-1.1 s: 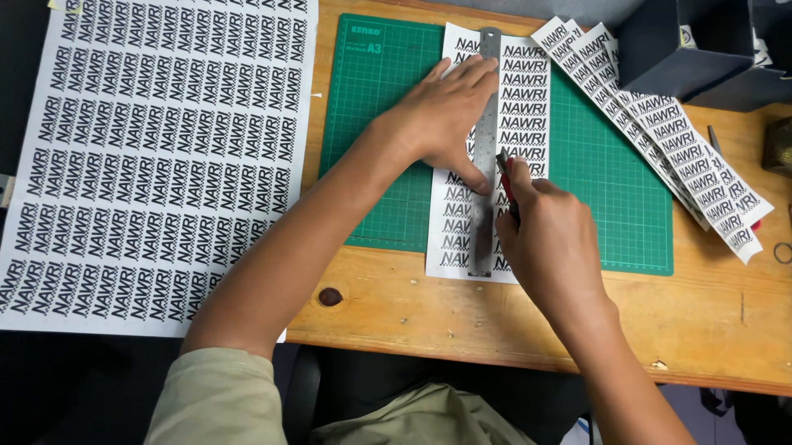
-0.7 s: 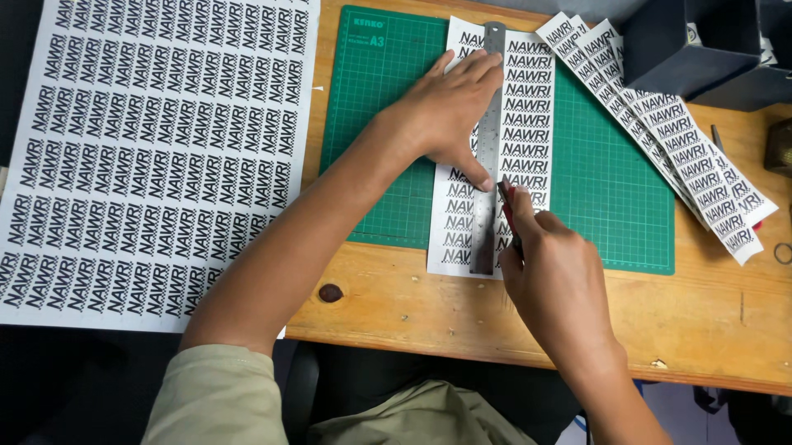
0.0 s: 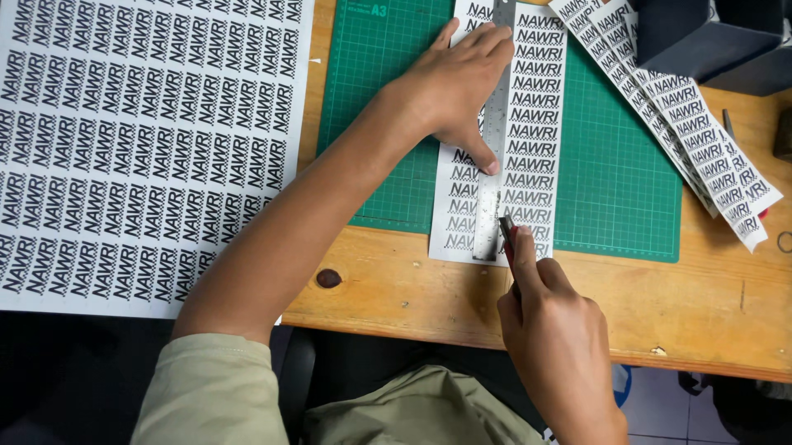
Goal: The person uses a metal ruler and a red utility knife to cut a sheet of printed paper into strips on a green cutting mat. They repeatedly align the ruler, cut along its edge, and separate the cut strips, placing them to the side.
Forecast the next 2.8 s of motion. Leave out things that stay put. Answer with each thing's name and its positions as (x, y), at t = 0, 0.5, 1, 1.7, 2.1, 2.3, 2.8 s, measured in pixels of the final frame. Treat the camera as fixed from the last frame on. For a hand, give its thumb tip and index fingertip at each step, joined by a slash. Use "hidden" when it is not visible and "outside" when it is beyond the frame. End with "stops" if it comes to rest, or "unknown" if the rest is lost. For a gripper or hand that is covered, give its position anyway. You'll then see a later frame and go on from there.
red utility knife: (509, 245) (507, 252) (509, 254) (508, 253) (506, 258) (503, 266) (500, 283)
left hand: (490, 181)/(513, 45) (491, 178)/(514, 42) (490, 126)/(512, 131) (481, 236)/(502, 143) (490, 180)/(500, 161) (490, 181)/(502, 155) (492, 180)/(502, 153)
right hand: (520, 294)/(523, 231) (513, 305)/(522, 242) (515, 307)/(527, 249) (515, 307)/(526, 247) (515, 309)/(522, 249) (509, 313)/(519, 260) (508, 338)/(518, 279)

